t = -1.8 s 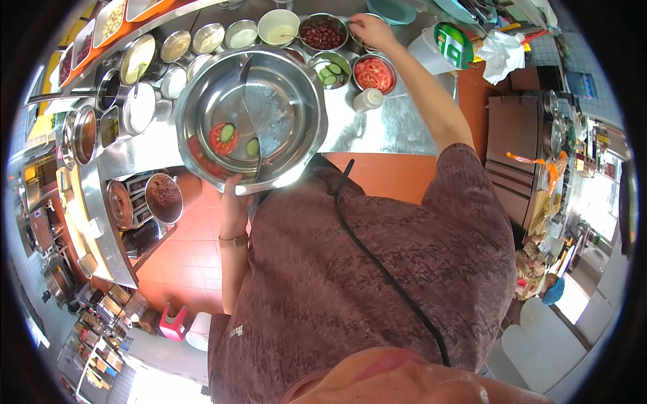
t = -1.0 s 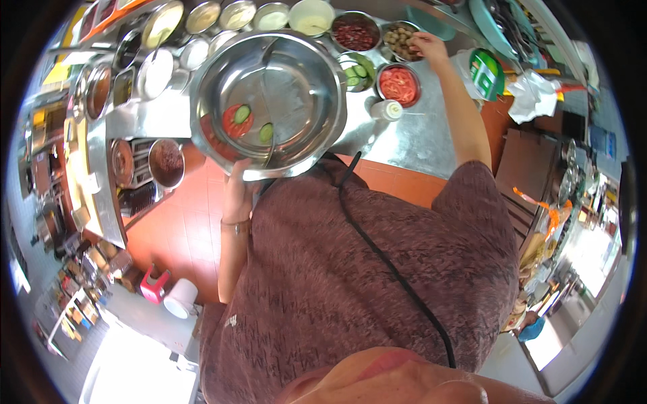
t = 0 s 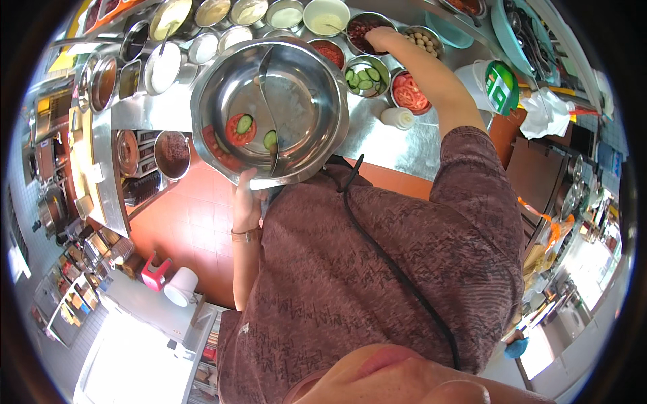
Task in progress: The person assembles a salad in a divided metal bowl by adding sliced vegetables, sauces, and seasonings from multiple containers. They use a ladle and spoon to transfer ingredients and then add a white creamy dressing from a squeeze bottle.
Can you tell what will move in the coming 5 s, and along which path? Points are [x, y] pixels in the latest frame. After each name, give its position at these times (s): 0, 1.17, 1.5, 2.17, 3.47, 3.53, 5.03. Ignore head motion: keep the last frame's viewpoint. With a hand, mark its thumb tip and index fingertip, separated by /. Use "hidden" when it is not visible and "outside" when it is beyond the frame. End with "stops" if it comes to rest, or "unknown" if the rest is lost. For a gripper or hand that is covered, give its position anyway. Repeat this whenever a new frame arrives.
divided metal bowl: [270, 111] [266, 117] [243, 126] [247, 124] [235, 122] [247, 119] [254, 62]
red dates: [368, 39] [291, 92] [259, 120] [271, 102] hidden hidden [292, 64]
pinch of red goji berries: hidden hidden [317, 62] [327, 59] [206, 128] [213, 125] [222, 67]
left hand: [251, 168]/[254, 165] [246, 167]/[250, 169] [235, 182]/[240, 181] [239, 180]/[241, 175] [226, 167]/[230, 160] [228, 165]/[232, 165] [215, 111]/[219, 109]
right hand: [379, 47]/[373, 42] [314, 46]/[310, 38] [323, 67]/[310, 56] [326, 59]/[325, 60] [229, 135]/[211, 124] [231, 137]/[215, 124] outside

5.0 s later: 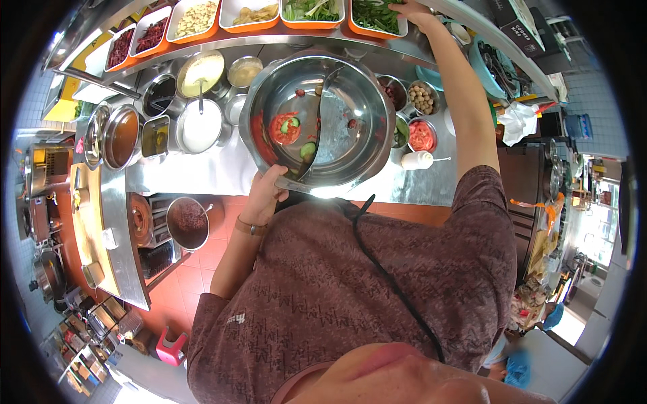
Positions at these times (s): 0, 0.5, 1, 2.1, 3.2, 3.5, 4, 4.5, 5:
divided metal bowl: [317, 122] [323, 115] [326, 118] [309, 124] [278, 110] [274, 113] [238, 126] [215, 128] [216, 108]
round tan dried fruits: [318, 90] [323, 86] [327, 87] hidden hidden hidden [233, 93] [213, 96] hidden
handful of chopped dark greens: [389, 12] [392, 26] [297, 122] [285, 129] [258, 132] [254, 131] [218, 140] [202, 141] [199, 122]
handful of pale green stalks: [315, 8] [315, 8] [315, 8] [315, 8] [331, 8] [299, 99] [261, 117] [239, 120] [242, 99]
handful of ginger slices: hidden hidden hidden hidden hidden hidden [260, 15] [285, 7] outside
left hand: [283, 167]/[284, 166] [289, 158]/[289, 160] [294, 159]/[292, 161] [283, 169]/[286, 174] [259, 166]/[261, 166] [254, 166]/[256, 171] [216, 176]/[221, 175] [193, 175]/[198, 175] [194, 155]/[195, 157]
right hand: [386, 7]/[386, 1] [375, 4]/outside [350, 92]/[347, 84] [297, 50]/[294, 41] [320, 0]/outside [312, 64]/[298, 59] [265, 6]/[262, 0] [282, 7]/[284, 3] outside/[256, 0]

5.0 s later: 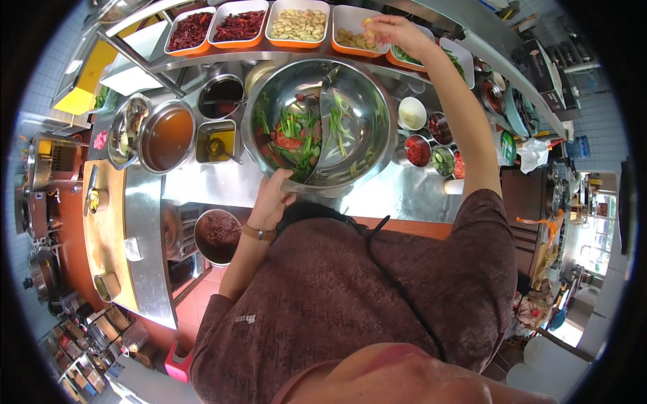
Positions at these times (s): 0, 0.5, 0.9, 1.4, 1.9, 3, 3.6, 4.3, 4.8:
divided metal bowl: [318, 125] [323, 121] [320, 125] [327, 120] [329, 128] [306, 126] stops
handful of pale green stalks: [340, 121] [343, 118] [338, 123] [347, 117] [350, 126] [324, 121] stops
handful of ginger slices: [369, 28] [346, 120] [342, 120] [350, 119] [354, 123] [330, 119] stops
handful of ginger slices: [354, 39] [352, 37] [351, 36] [343, 33] [315, 66] [263, 88] [260, 87] [250, 105] [247, 105]
handful of garlic cloves: hidden hidden hidden hidden hidden [298, 28] [301, 25] [292, 104] [290, 108]
left hand: [288, 170]/[287, 172] [293, 167]/[293, 167] [293, 174]/[292, 177] [301, 168]/[299, 170] [304, 170]/[303, 170] [286, 179]/[286, 177] stops
right hand: [370, 25]/[363, 27] [352, 34]/[354, 32] [343, 32]/[336, 36] [346, 28]/[343, 30] [322, 62]/[319, 67] [305, 33]/[300, 30] [298, 29]/[299, 25] [301, 38]/[296, 35] [304, 37]/[295, 36]

